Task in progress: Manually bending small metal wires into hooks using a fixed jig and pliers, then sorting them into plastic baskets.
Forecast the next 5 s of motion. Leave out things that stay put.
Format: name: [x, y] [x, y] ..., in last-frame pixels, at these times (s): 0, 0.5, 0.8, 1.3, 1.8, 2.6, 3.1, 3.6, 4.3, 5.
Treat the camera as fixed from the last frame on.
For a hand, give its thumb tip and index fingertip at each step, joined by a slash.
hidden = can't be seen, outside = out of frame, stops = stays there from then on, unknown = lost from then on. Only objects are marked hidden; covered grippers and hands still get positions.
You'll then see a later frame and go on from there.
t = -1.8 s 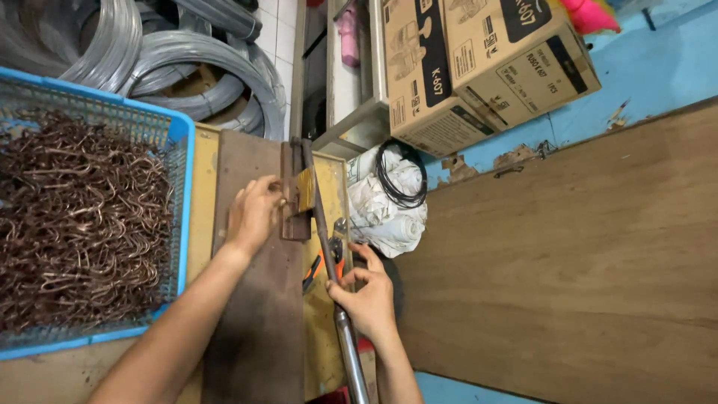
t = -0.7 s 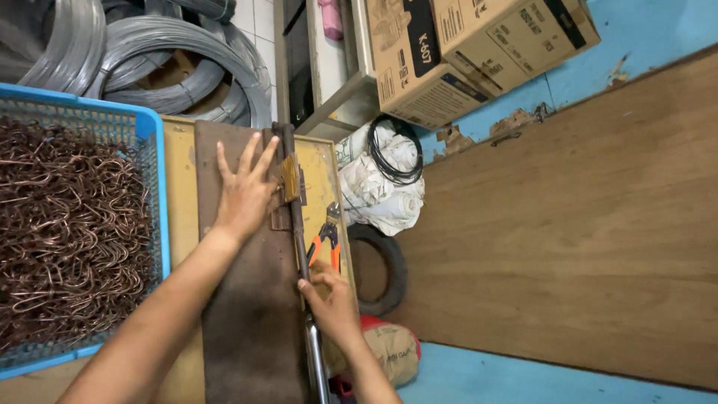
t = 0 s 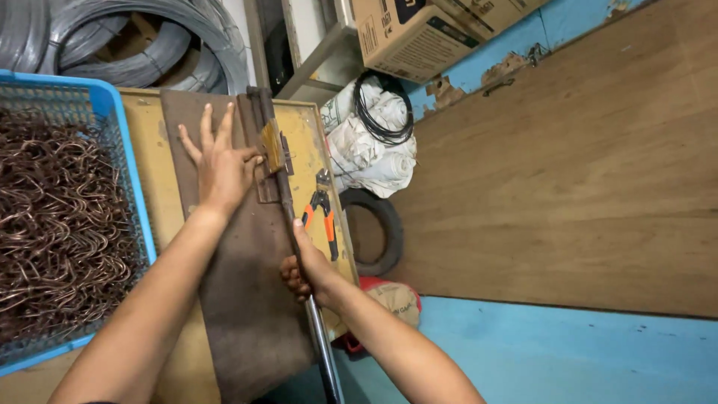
metal lever of bending jig: [297, 242] [293, 242] [294, 243] [293, 240] [293, 246] [295, 247] [296, 252] [313, 250] [310, 251] [293, 256]
small copper wire hook: [265, 158] [263, 157] [264, 158] [263, 158] [265, 162] [266, 160] [264, 164] [267, 179] [267, 206] [253, 255]
left hand: [259, 161]/[257, 153] [265, 154]/[263, 159] [263, 157]/[261, 157] [261, 156]/[262, 161] [262, 158]/[262, 157] [266, 164]/[263, 155] [267, 167]/[265, 160] [264, 183]/[260, 173] [259, 208]/[256, 203] [240, 260]/[242, 252]
right hand: [300, 216]/[284, 271] [287, 226]/[278, 271] [289, 227]/[280, 270] [288, 224]/[279, 268] [289, 231]/[280, 273] [291, 231]/[283, 272] [289, 254]/[309, 264] [304, 248]/[323, 255] [301, 249]/[318, 258] [288, 254]/[301, 244]

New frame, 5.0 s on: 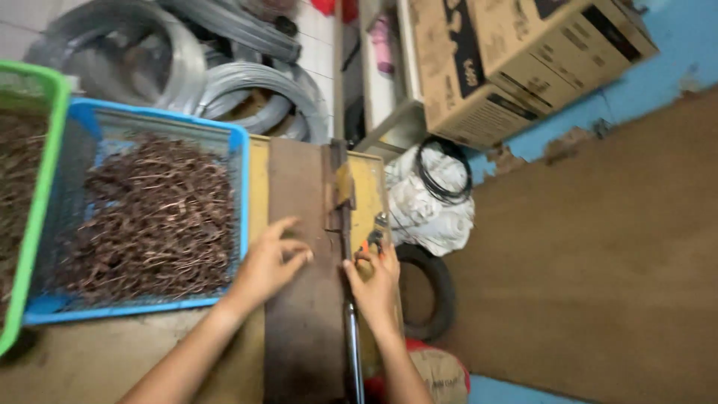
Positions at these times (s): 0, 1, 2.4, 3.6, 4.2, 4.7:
metal lever of bending jig: [349, 267] [318, 244] stops
small copper wire hook: [319, 254] [151, 262] hidden hidden hidden hidden
left hand: [308, 256]/[310, 250] [140, 276]/[144, 269] outside outside outside outside
right hand: [345, 263]/[357, 257] [162, 266]/[172, 264] outside outside outside outside

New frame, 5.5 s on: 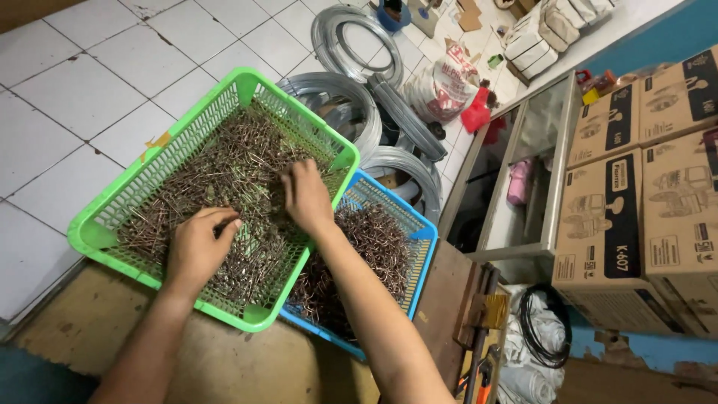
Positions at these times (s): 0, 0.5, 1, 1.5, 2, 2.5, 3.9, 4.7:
metal lever of bending jig: [477, 355] [477, 355] [477, 355] [477, 355] [481, 388] [472, 393] [507, 396] [498, 400]
small copper wire hook: hidden hidden [275, 209] [376, 241] [475, 299] [476, 307] [492, 319] [491, 320]
left hand: [235, 224]/[236, 218] [256, 227]/[240, 203] [252, 228]/[251, 219] [356, 240]/[361, 235] [459, 293]/[458, 286] [465, 301]/[460, 296] [484, 316]/[483, 315] [488, 316]/[486, 316]
right hand: [285, 179]/[287, 178] [300, 177]/[300, 172] [297, 203]/[293, 201] [394, 255]/[387, 249] [471, 372]/[484, 376] outside outside [507, 396]/[458, 396]

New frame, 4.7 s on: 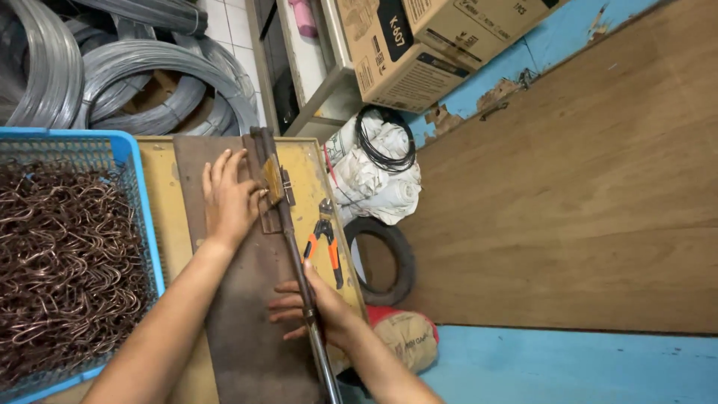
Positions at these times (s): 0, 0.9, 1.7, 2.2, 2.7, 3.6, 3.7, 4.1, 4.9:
metal lever of bending jig: [300, 269] [297, 266] [296, 265] [294, 272] [297, 265] [299, 275] [299, 275] [309, 268] [313, 263]
small copper wire hook: [268, 191] [268, 188] [266, 191] [267, 195] [267, 191] [269, 195] [269, 194] [271, 204] [274, 210]
left hand: [262, 190]/[261, 190] [265, 192]/[260, 190] [266, 196]/[262, 190] [270, 192]/[269, 185] [263, 189]/[263, 188] [263, 197]/[260, 191] [264, 196]/[260, 191] [264, 207]/[261, 200] [262, 217]/[260, 212]
right hand: [308, 258]/[273, 290] [290, 247]/[282, 294] [288, 244]/[281, 288] [286, 251]/[291, 282] [291, 249]/[282, 297] [290, 275]/[306, 276] [291, 276]/[306, 279] [299, 265]/[314, 267] [301, 264]/[319, 265]

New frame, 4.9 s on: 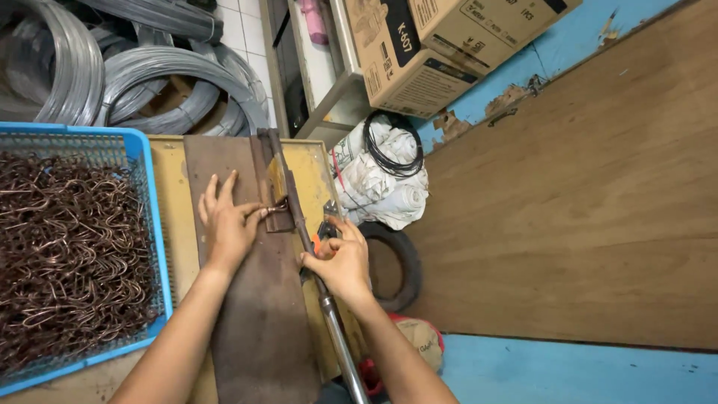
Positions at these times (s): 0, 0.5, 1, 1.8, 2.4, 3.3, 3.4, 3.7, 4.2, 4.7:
metal lever of bending jig: [312, 258] [297, 264] [281, 259] stops
small copper wire hook: [277, 208] [245, 263] [91, 297] hidden hidden hidden hidden hidden hidden hidden
small copper wire hook: hidden hidden hidden hidden hidden outside outside [6, 224] [216, 207] [241, 197]
left hand: [265, 214]/[263, 209] [232, 268]/[234, 262] [83, 307]/[72, 304] outside outside outside outside outside [191, 214]/[200, 204] [223, 199]/[223, 195]
right hand: [301, 260]/[319, 261] [288, 268]/[306, 267] [125, 303]/[110, 282] outside outside outside outside [49, 208]/[57, 191] [233, 198]/[233, 211] [287, 217]/[296, 210]

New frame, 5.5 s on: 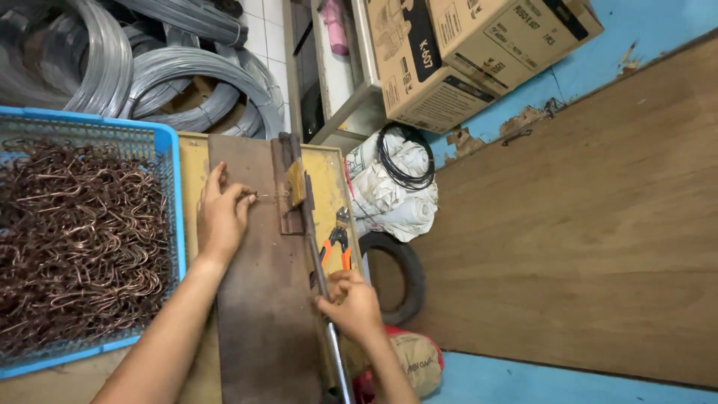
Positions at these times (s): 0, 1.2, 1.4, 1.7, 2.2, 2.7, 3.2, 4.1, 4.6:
small copper wire hook: [270, 196] [287, 197] [288, 197] [288, 196] [291, 196] [293, 193] [292, 191] [291, 195] [289, 197]
left hand: [251, 197]/[251, 194] [282, 198]/[282, 196] [281, 199]/[283, 195] [282, 199]/[283, 193] [284, 197]/[287, 193] [290, 195]/[290, 192] [282, 201]/[287, 197] [288, 193]/[286, 188] [284, 196]/[287, 201]
right hand: [316, 300]/[334, 310] [314, 298]/[328, 307] [312, 299]/[326, 308] [312, 299]/[322, 308] [322, 256]/[299, 298] [317, 257]/[306, 304] [309, 260]/[298, 302] [311, 264]/[298, 306] [305, 288]/[320, 289]

